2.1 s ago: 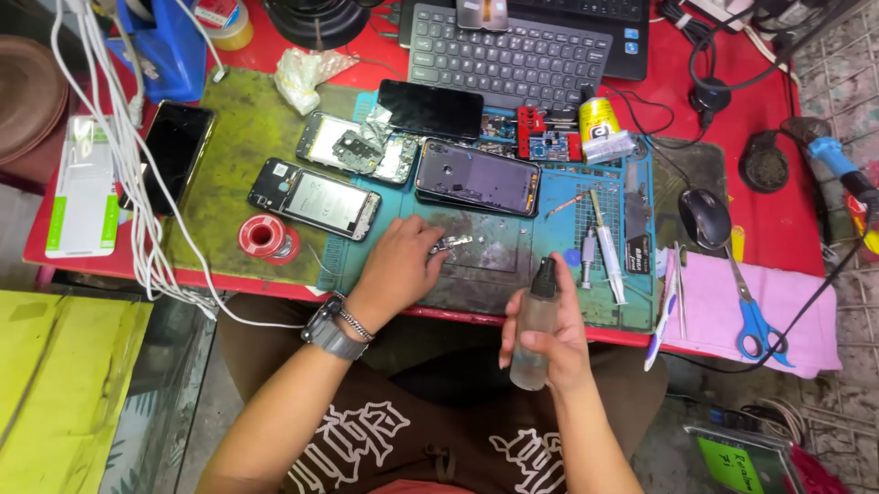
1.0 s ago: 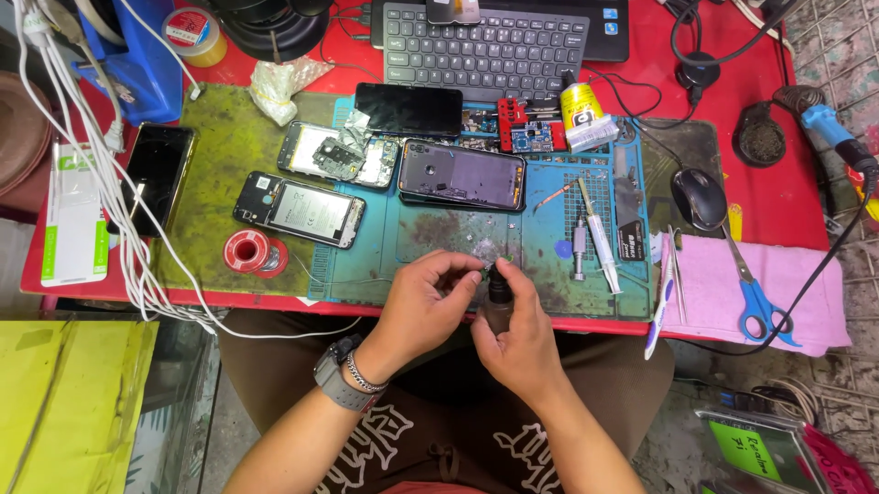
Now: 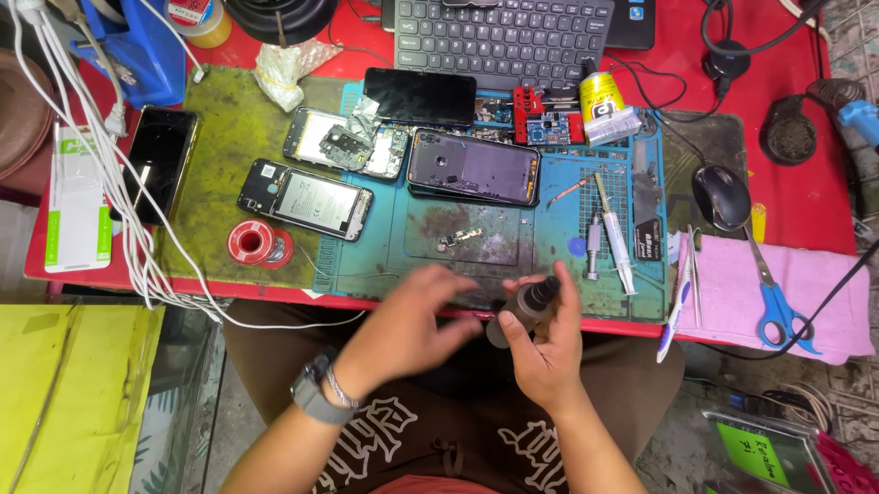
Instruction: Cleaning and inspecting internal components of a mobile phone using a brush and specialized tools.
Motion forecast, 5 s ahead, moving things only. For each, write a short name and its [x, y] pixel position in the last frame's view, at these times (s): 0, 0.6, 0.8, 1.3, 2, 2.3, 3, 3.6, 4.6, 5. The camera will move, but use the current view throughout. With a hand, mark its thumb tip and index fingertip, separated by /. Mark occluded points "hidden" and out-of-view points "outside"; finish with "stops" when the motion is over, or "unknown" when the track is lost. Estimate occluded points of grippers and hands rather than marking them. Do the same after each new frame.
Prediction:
clear spray bottle with black nozzle: [522, 310] [223, 141] [207, 99] [214, 107] stops
white and purple toothbrush: [676, 303] [676, 303] [676, 303] [685, 289] [679, 286] [504, 280] [470, 264] [470, 274] [541, 246] [538, 247]
left hand: [469, 327]/[477, 285] [251, 154]/[222, 118] [230, 107]/[187, 106] [231, 170]/[218, 166] [443, 247]/[438, 231] [444, 246]/[442, 236] [447, 245]/[444, 238] [448, 244]/[444, 238] [454, 356]/[448, 347] [448, 345]/[441, 331]
right hand: [505, 316]/[557, 265] [511, 344]/[528, 299] [539, 337]/[550, 304] [680, 306]/[694, 291] [683, 279]/[674, 251] [503, 307]/[500, 272] [472, 293]/[468, 261] [472, 306]/[469, 271] [544, 269]/[547, 242] [540, 270]/[543, 243]

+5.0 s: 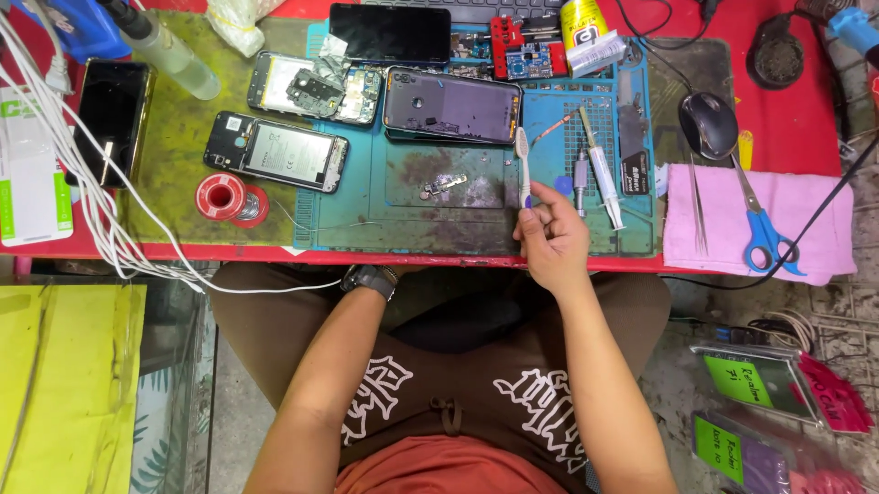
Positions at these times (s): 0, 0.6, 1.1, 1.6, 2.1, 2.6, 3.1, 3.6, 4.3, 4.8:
left hand: [440, 299]/[432, 287] [408, 298]/[399, 281] [426, 285]/[414, 264] [432, 303]/[437, 268] [424, 295]/[401, 267] [427, 290]/[400, 268] [425, 295]/[410, 268] [429, 290]/[404, 268] [439, 277]/[415, 249] [435, 275]/[413, 251]

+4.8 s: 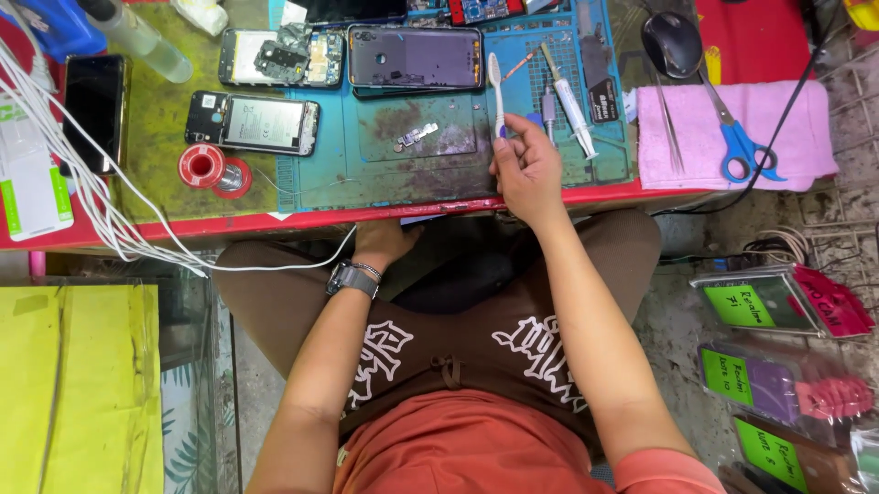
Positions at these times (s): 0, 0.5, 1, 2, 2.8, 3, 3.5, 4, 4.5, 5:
white and purple toothbrush: [499, 115] [500, 121] [500, 123] [503, 121] [435, 165] [431, 158] [432, 158] [436, 147] [428, 152] [440, 139]
left hand: [422, 229]/[400, 211] [413, 239]/[402, 215] [410, 248]/[397, 218] [404, 231]/[389, 215] [406, 142]/[400, 135] [404, 135]/[399, 132] stops
right hand: [503, 142]/[501, 117] [502, 146]/[501, 121] [502, 147]/[501, 123] [503, 145]/[502, 121] [440, 179]/[435, 161] [437, 180]/[432, 163] [439, 184]/[432, 164] [444, 178]/[439, 152] [436, 177]/[429, 157] [443, 165]/[439, 140]

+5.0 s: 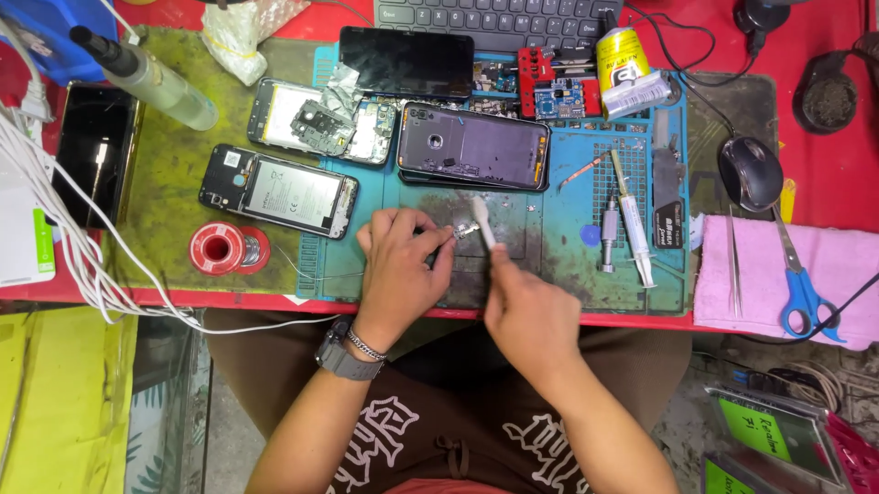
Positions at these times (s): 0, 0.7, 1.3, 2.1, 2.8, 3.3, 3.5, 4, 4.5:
white and purple toothbrush: [494, 250] [489, 249] [483, 246] [511, 241] [489, 284] [497, 262] [498, 258] [492, 255] [502, 268]
small phone circuit board: [460, 232] [463, 233] [464, 242] [451, 240] [458, 249] stops
left hand: [453, 240]/[452, 237] [450, 241]/[451, 236] [450, 248]/[447, 244] [452, 246]/[444, 239] [454, 260]/[441, 245] stops
right hand: [494, 281]/[493, 249] [495, 279]/[490, 254] [486, 270]/[485, 252] [512, 269]/[513, 243] [496, 304]/[485, 284] [512, 281]/[498, 269] [515, 280]/[499, 269] [504, 275]/[493, 267] [521, 290]/[506, 278]

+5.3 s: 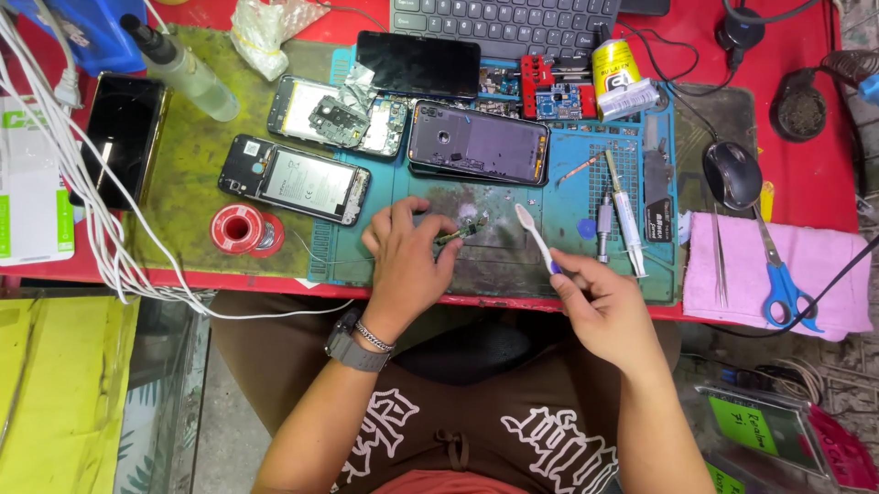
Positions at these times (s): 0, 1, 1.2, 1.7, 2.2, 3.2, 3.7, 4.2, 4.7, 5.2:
white and purple toothbrush: [549, 259] [492, 263] [494, 259] [481, 265] [473, 267] [484, 260] [485, 251] [482, 254] [485, 264] [494, 259]
right hand: [557, 281]/[550, 261] [495, 288]/[491, 268] [497, 283]/[493, 263] [482, 288]/[482, 268] [475, 300]/[476, 268] [486, 281]/[484, 263] [486, 273]/[484, 252] [486, 276]/[483, 258] [487, 287]/[486, 265] [493, 288]/[491, 263]

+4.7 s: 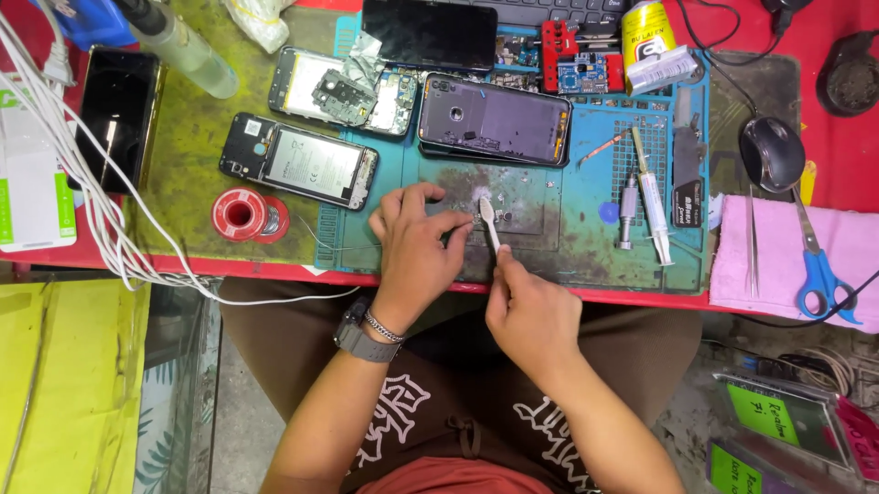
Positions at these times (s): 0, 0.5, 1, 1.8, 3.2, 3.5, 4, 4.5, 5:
white and purple toothbrush: [497, 250] [507, 245] [521, 255] [512, 248] [519, 246] [497, 257] [528, 239] [509, 259] [510, 245]
right hand: [499, 274]/[498, 251] [506, 276]/[504, 249] [520, 282]/[521, 261] [514, 271]/[512, 250] [522, 269]/[520, 252] [500, 280]/[497, 261] [528, 266]/[526, 246] [514, 284]/[510, 265] [509, 273]/[507, 250]

